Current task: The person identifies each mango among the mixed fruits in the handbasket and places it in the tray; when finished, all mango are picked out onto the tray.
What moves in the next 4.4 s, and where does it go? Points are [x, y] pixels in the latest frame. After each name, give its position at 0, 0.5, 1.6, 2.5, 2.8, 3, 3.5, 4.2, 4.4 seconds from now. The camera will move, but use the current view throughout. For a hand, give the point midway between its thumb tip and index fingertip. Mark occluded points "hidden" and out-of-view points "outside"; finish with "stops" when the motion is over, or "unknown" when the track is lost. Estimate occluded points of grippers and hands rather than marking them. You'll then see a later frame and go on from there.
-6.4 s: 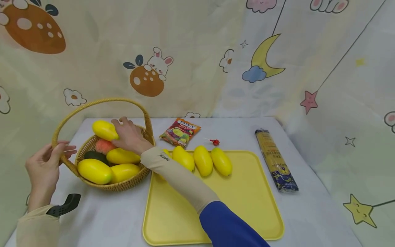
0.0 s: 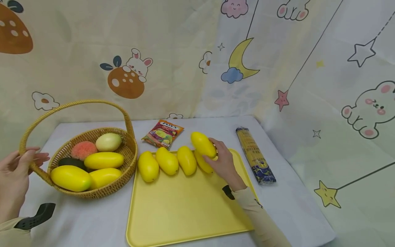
yellow mango: [204, 145] [216, 147] [220, 158] stops
right hand: [207, 147] [220, 150] [224, 160] [223, 158] [217, 155] [205, 153] [175, 151] [138, 151] [132, 152]

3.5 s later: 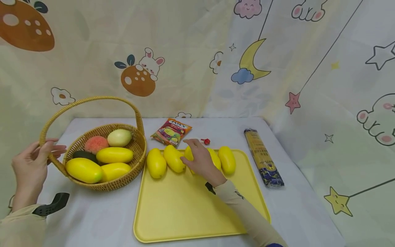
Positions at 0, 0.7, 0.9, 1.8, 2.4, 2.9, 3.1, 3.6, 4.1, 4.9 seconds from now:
right hand: [183, 150] [147, 148] [142, 148] [119, 151] [112, 151] [109, 154] [108, 154] [108, 154] [108, 153] [112, 147]

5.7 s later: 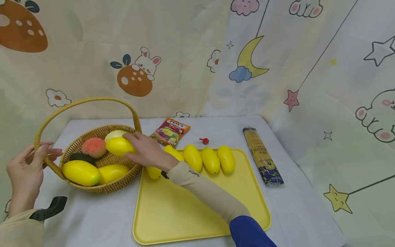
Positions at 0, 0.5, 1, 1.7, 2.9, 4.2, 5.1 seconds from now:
yellow mango: [122, 146] [134, 149] [145, 154] [153, 172] [155, 197] [162, 203] [162, 203]
right hand: [123, 146] [136, 148] [146, 152] [153, 172] [155, 196] [132, 182] [106, 173]

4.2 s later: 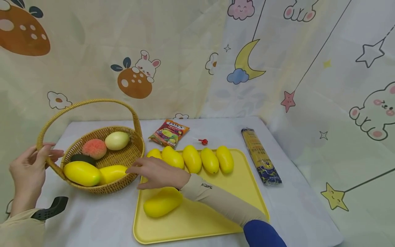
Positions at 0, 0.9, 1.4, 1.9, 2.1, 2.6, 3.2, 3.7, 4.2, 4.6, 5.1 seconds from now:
yellow mango: [113, 174] [113, 174] [110, 174] [110, 175] [110, 175] [109, 175] [110, 170] [113, 163] [114, 160] [126, 164] [143, 171]
right hand: [132, 182] [106, 174] [103, 175] [103, 177] [104, 178] [104, 178] [104, 173] [108, 164] [109, 161] [122, 165] [139, 172]

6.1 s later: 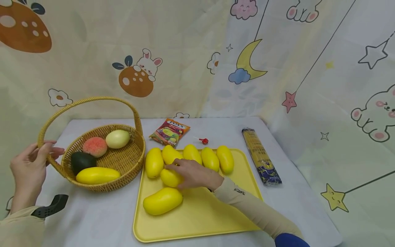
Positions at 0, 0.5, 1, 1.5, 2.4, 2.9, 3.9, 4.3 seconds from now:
yellow mango: [98, 176] [98, 176] [98, 176] [98, 176] [98, 176] [97, 176] [101, 172] [105, 165]
right hand: [171, 179] [172, 181] [168, 176] [145, 167] [107, 171] [101, 177] [100, 173] [105, 166]

